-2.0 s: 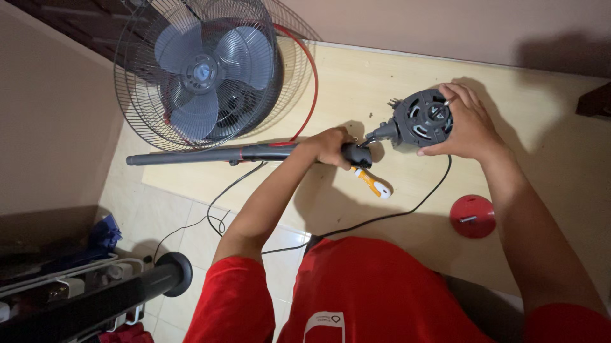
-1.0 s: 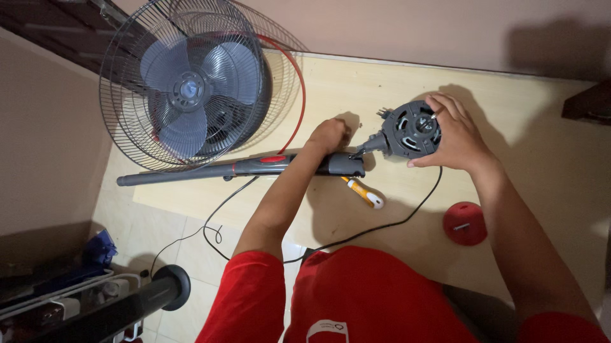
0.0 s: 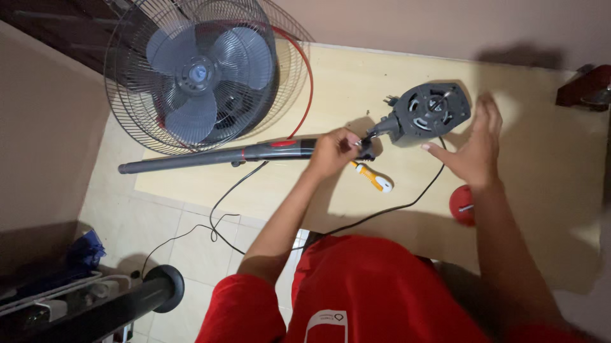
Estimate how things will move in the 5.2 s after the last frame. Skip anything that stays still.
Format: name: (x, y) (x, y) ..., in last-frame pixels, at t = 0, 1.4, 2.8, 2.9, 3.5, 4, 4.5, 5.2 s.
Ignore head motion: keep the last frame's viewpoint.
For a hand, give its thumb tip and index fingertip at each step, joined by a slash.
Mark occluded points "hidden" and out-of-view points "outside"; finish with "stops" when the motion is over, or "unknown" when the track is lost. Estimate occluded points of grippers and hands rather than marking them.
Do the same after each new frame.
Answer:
gray fan motor housing: (426, 112) (426, 112) (414, 123) stops
left hand: (356, 149)/(355, 141) (343, 163)/(343, 151) (341, 135)/(340, 132) (339, 141)/(339, 138) (350, 143)/(353, 139) (356, 143)/(356, 137) stops
right hand: (425, 146)/(480, 97) (464, 197)/(473, 200) (402, 161)/(442, 90) (400, 159)/(441, 88) (410, 152)/(439, 87) stops

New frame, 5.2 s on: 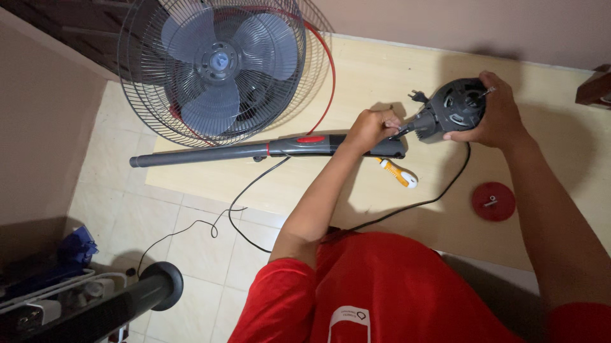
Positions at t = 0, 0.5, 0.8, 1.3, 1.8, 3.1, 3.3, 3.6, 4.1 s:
left hand: (396, 132)/(397, 124) (396, 131)/(397, 123) (395, 131)/(398, 125) (395, 133)/(399, 124) (385, 118)/(388, 113) (396, 85)/(398, 74) (396, 76)/(395, 79) (380, 90)/(378, 90) (357, 118)/(358, 113)

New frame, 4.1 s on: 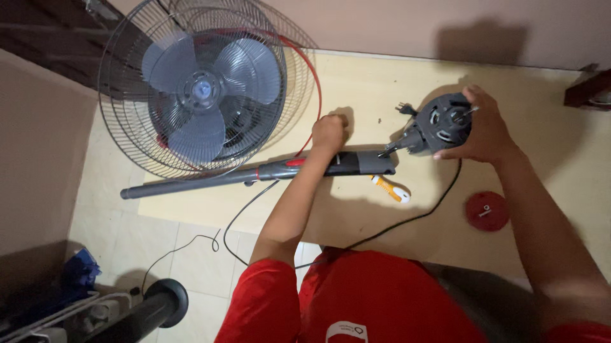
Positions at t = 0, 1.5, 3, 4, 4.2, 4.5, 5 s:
gray fan motor housing: (442, 123) (441, 122) (461, 119) stops
left hand: (343, 132)/(344, 127) (381, 161)/(375, 135) (370, 165)/(368, 144) (371, 165)/(372, 145) (372, 166)/(372, 145) stops
right hand: (439, 160)/(467, 91) (442, 156)/(467, 88) (468, 147)/(483, 90) (471, 148)/(483, 92) (471, 148)/(481, 93) (471, 149)/(483, 94) (466, 151)/(482, 96)

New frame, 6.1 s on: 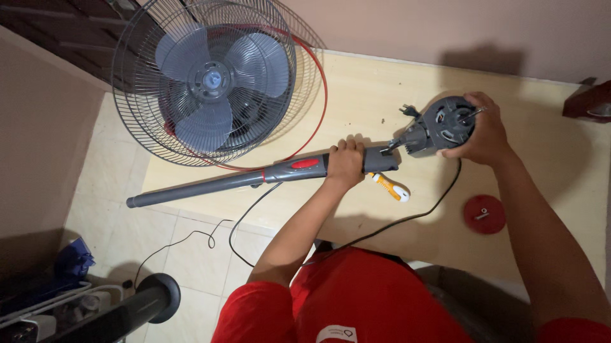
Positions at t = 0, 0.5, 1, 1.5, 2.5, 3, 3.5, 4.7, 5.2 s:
left hand: (361, 173)/(357, 150) (362, 174)/(357, 141) (346, 127)/(345, 122) (365, 121)/(360, 124) (382, 142)/(379, 137) stops

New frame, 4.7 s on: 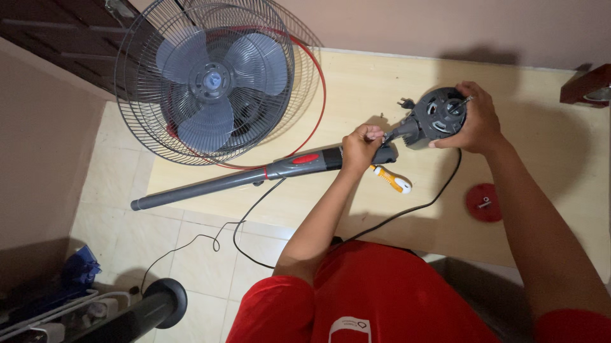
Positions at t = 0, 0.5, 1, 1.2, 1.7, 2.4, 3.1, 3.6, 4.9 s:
left hand: (380, 139)/(378, 130) (380, 139)/(378, 128) (381, 138)/(379, 132) (383, 137)/(381, 131) (379, 137)/(379, 134) (382, 151)/(380, 150) (458, 189)/(457, 184) (470, 192)/(475, 188) (226, 166)/(216, 177)
right hand: (433, 147)/(460, 87) (432, 147)/(459, 87) (432, 147)/(460, 88) (432, 149)/(459, 88) (432, 147)/(460, 87) (445, 150)/(491, 88) (498, 205)/(515, 205) (482, 210)/(496, 207) (390, 159)/(394, 151)

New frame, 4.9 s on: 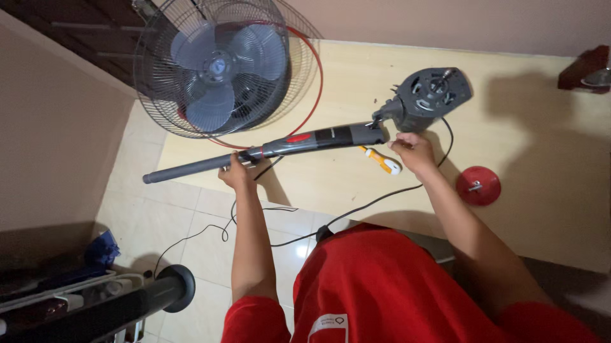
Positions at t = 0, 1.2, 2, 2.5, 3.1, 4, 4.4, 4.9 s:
gray fan stand pole with red trim: (268, 150) (268, 156) (269, 154) (271, 152) (270, 150) (276, 146) stops
yellow and white screwdriver: (379, 159) (379, 159) (379, 159) (378, 160) (419, 181) (499, 123) (511, 83) (514, 71)
left hand: (233, 152)/(225, 163) (224, 159)/(228, 158) (224, 157)/(229, 154) (226, 155)/(231, 153) (227, 145)/(231, 152) (238, 147)/(236, 152) (240, 144)/(238, 159) (267, 143)/(238, 149)
right hand: (390, 144)/(396, 137) (384, 132)/(386, 135) (399, 140)/(398, 139) (382, 169)/(386, 161) (435, 189)/(431, 185) (521, 126)/(539, 119) (522, 87)/(544, 74) (503, 77)/(525, 61)

